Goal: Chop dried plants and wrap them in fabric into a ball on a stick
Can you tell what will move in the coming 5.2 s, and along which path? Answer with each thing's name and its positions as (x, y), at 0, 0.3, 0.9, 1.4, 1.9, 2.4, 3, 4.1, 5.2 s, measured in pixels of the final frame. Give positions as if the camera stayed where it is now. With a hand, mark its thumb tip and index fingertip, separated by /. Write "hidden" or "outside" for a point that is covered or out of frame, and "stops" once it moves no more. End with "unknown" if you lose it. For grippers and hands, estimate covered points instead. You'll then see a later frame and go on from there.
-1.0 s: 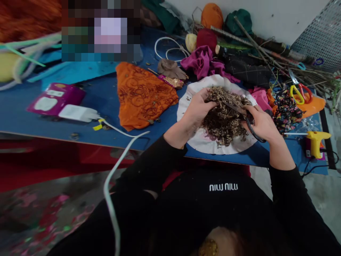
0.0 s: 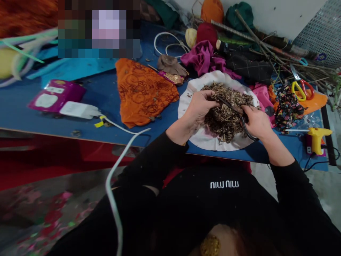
large black-handled scissors: (240, 115) (239, 114) (239, 115) (239, 114) (238, 114) (244, 109) (241, 113) stops
left hand: (221, 104)/(219, 100) (221, 105)/(221, 101) (222, 107)/(222, 104) (222, 109)/(222, 105) (223, 109)/(221, 107) (221, 102)/(224, 96) (224, 104)/(219, 93) (227, 107)/(223, 110) (227, 106)/(224, 107)
right hand: (243, 117)/(241, 109) (241, 117)/(239, 105) (241, 116)/(239, 106) (241, 117)/(239, 106) (241, 117)/(239, 106) (242, 116)/(243, 101) (242, 118)/(241, 109) (241, 116)/(240, 106) (243, 117)/(241, 109)

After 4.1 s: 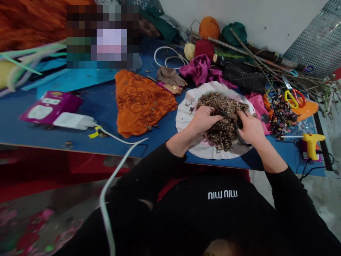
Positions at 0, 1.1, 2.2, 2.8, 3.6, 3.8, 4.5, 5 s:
large black-handled scissors: (235, 122) (237, 122) (237, 120) (239, 119) (237, 120) (237, 119) (236, 119) (240, 117)
left hand: (224, 115)/(221, 119) (224, 114)/(221, 115) (225, 117)/(221, 119) (218, 111)/(218, 102) (222, 112)/(221, 112) (221, 112)/(220, 110) (222, 115)/(221, 113) (221, 107)/(220, 105)

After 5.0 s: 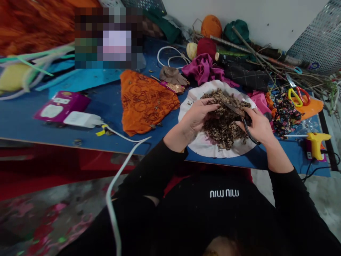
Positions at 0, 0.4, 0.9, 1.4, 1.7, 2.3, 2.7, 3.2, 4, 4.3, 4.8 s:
large black-handled scissors: (242, 115) (241, 116) (241, 119) (239, 120) (237, 119) (237, 120) (238, 120) (238, 122) (238, 118) stops
left hand: (223, 105)/(221, 104) (222, 107)/(218, 101) (221, 110)/(217, 106) (220, 113)/(219, 109) (221, 115)/(220, 110) (222, 116)/(220, 112) (222, 115)/(220, 112) (224, 117)/(221, 115) (220, 103)/(215, 99) (222, 106)/(218, 102) (224, 107)/(218, 104)
right hand: (237, 120)/(241, 109) (233, 123)/(240, 111) (242, 124)/(240, 117) (241, 125)/(239, 118) (240, 124)/(238, 114) (239, 124)/(238, 114) (240, 124)/(239, 115) (240, 124)/(239, 115) (230, 125)/(238, 110) (231, 122)/(238, 113) (236, 122)/(237, 113)

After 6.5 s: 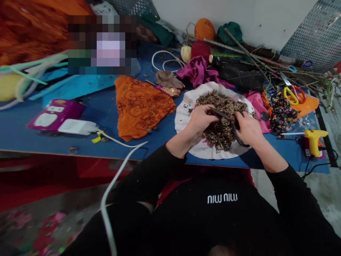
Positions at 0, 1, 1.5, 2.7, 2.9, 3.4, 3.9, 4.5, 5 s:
large black-handled scissors: (233, 122) (233, 121) (238, 117) (235, 121) (235, 119) (234, 119) (236, 117) (235, 121) (235, 122)
left hand: (219, 118)/(218, 114) (221, 119)/(219, 115) (217, 109)/(216, 103) (216, 112)/(213, 106) (216, 112)/(212, 106) (215, 112)/(210, 107) (218, 112)/(213, 106) (217, 111)/(212, 107) (217, 113)/(213, 109)

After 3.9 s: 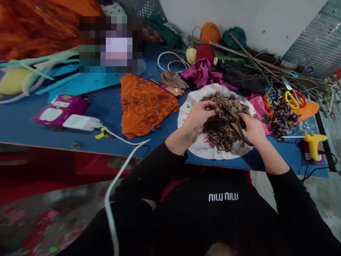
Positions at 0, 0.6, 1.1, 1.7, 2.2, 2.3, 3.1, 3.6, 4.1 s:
large black-handled scissors: (237, 119) (236, 122) (236, 123) (235, 124) (235, 125) (236, 128) (235, 124) (240, 123) (238, 123)
left hand: (221, 113)/(216, 107) (220, 112)/(215, 108) (220, 114)/(215, 110) (221, 114)/(215, 111) (219, 114)/(215, 110) (219, 116)/(216, 113) (222, 116)/(219, 113) (215, 107)/(213, 102) (218, 113)/(215, 108)
right hand: (234, 123)/(236, 116) (231, 126)/(236, 116) (236, 126)/(236, 116) (236, 125)/(236, 116) (235, 125)/(236, 117) (235, 125)/(236, 118) (236, 126)/(236, 122) (232, 126)/(239, 116) (229, 125)/(237, 122)

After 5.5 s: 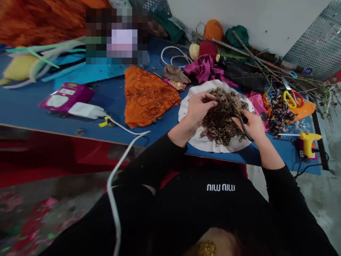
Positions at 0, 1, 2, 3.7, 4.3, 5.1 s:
large black-handled scissors: (240, 117) (246, 124) (255, 124) (270, 115) (275, 118) hidden
pile of dried plants: (223, 117) (223, 115) (224, 115) (225, 123) stops
left hand: (217, 103)/(215, 100) (215, 107)/(213, 111) (216, 111)/(219, 111) (245, 113)/(246, 114) (242, 119)/(243, 116) (240, 98)/(239, 88)
right hand: (233, 118)/(236, 115) (243, 131)/(246, 117) (249, 130)/(258, 117) (267, 119)/(273, 117) (253, 116)/(248, 112) (259, 85)/(255, 83)

